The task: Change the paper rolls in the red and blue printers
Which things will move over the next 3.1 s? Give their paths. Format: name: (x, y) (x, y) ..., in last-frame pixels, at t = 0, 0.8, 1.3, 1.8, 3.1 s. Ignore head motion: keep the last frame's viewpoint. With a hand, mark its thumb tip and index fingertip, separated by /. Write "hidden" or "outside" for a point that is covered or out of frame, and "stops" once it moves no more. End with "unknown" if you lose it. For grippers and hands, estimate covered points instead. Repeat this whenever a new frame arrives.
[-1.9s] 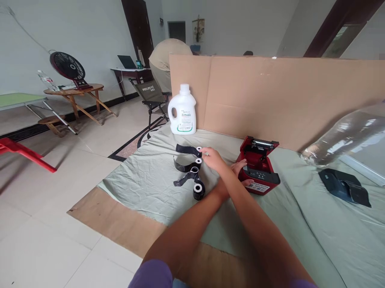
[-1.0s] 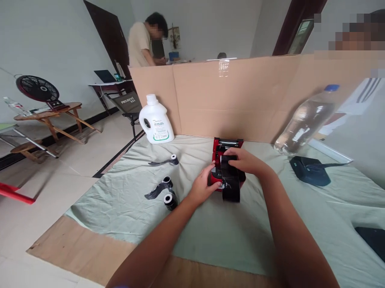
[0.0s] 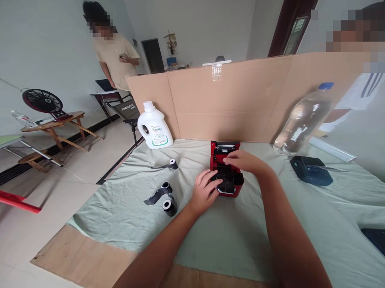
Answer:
black paper roll: (173, 164) (173, 164) (173, 164) (173, 164) (133, 199)
left hand: (216, 187)/(222, 182) (216, 189)/(225, 188) (216, 186)/(216, 169) (214, 184)/(213, 168) (145, 188)/(142, 175)
right hand: (224, 159)/(227, 164) (237, 167)/(236, 155) (237, 169)/(235, 156) (240, 169)/(236, 159) (243, 176)/(237, 164)

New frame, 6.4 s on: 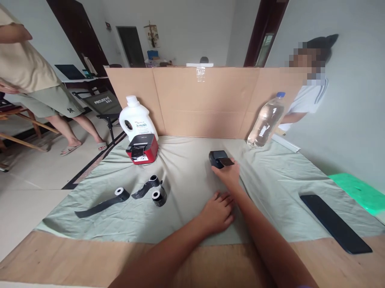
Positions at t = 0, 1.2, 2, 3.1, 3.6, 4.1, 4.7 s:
small dark blue printer: (220, 161) (211, 166) (210, 165) (208, 167) (209, 167) (212, 167) (215, 163)
left hand: (235, 217)/(236, 205) (196, 167)/(199, 160) (198, 170)/(200, 160) (198, 171)/(199, 164) (197, 170)/(198, 158) (200, 166)/(199, 152) (207, 163)/(209, 161)
right hand: (214, 166)/(224, 162) (206, 178)/(217, 162) (203, 177)/(214, 166) stops

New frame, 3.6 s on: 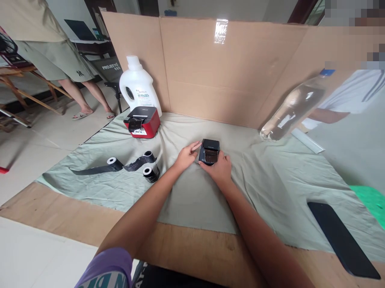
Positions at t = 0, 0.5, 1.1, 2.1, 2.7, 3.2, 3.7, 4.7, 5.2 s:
black paper roll: (149, 157) (149, 157) (149, 157) (149, 157) (149, 157) (149, 157) (149, 157) (149, 157) (162, 133)
black paper roll: hidden (210, 149) (211, 146) (100, 181) (112, 186) (121, 178) (115, 179) (120, 179) (120, 179)
left hand: (196, 154)/(200, 142) (200, 150)/(202, 135) (208, 148)/(211, 146) (112, 177)/(99, 185) (120, 187)/(113, 186) (129, 180)/(122, 181) (127, 180)/(117, 188) (127, 152)/(126, 148) (160, 132)/(160, 129)

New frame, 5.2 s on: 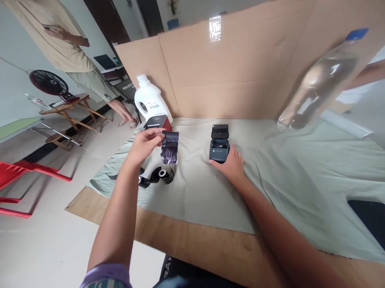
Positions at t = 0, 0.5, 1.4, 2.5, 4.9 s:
small dark blue printer: (219, 146) (217, 141) (215, 145) (218, 150) (317, 148)
black paper roll: (170, 138) (217, 146) (218, 145) hidden hidden
left hand: (168, 138)/(169, 135) (219, 156)/(214, 147) (217, 165)/(220, 161) (217, 167)/(222, 159) (156, 127)/(159, 126)
right hand: (211, 160)/(227, 146) (220, 142)/(215, 142) (221, 141)/(219, 142) (221, 144)/(216, 139) (164, 138)/(175, 118)

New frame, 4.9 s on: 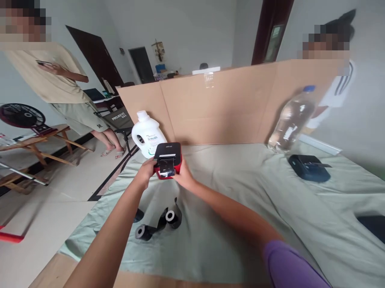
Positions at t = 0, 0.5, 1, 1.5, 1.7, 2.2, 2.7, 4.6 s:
red label printer: (168, 160) (238, 186) (235, 185) (234, 186) (234, 186) (233, 186) (232, 187) (223, 179)
left hand: (159, 161)/(161, 159) (222, 190)/(215, 174) (220, 191)/(213, 176) (220, 192)/(216, 183) (219, 192)/(218, 188) (219, 192)/(217, 189) (221, 193)/(220, 185) (225, 193)/(221, 182)
right hand: (168, 173)/(177, 151) (239, 203)/(245, 175) (236, 203)/(242, 175) (238, 204)/(246, 178) (238, 205)/(244, 180) (239, 203)/(243, 181) (242, 202)/(239, 179) (164, 179)/(165, 172)

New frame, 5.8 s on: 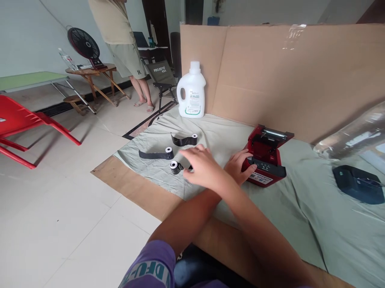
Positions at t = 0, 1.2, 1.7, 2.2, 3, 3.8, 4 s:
red label printer: (265, 158) (282, 159) (282, 159) (282, 159) (277, 159) (273, 160) (273, 161)
black paper roll: (175, 167) (252, 148) (245, 157) (249, 157) (268, 157) (269, 162) (269, 162)
left hand: (255, 166)/(254, 156) (257, 169)/(238, 142) (252, 162)/(242, 143) unknown
right hand: (187, 168)/(179, 157) (266, 145)/(259, 144) (252, 157)/(253, 160) (252, 158)/(260, 163) (269, 156)/(262, 152) (295, 135)/(293, 131) (291, 137)/(283, 141)

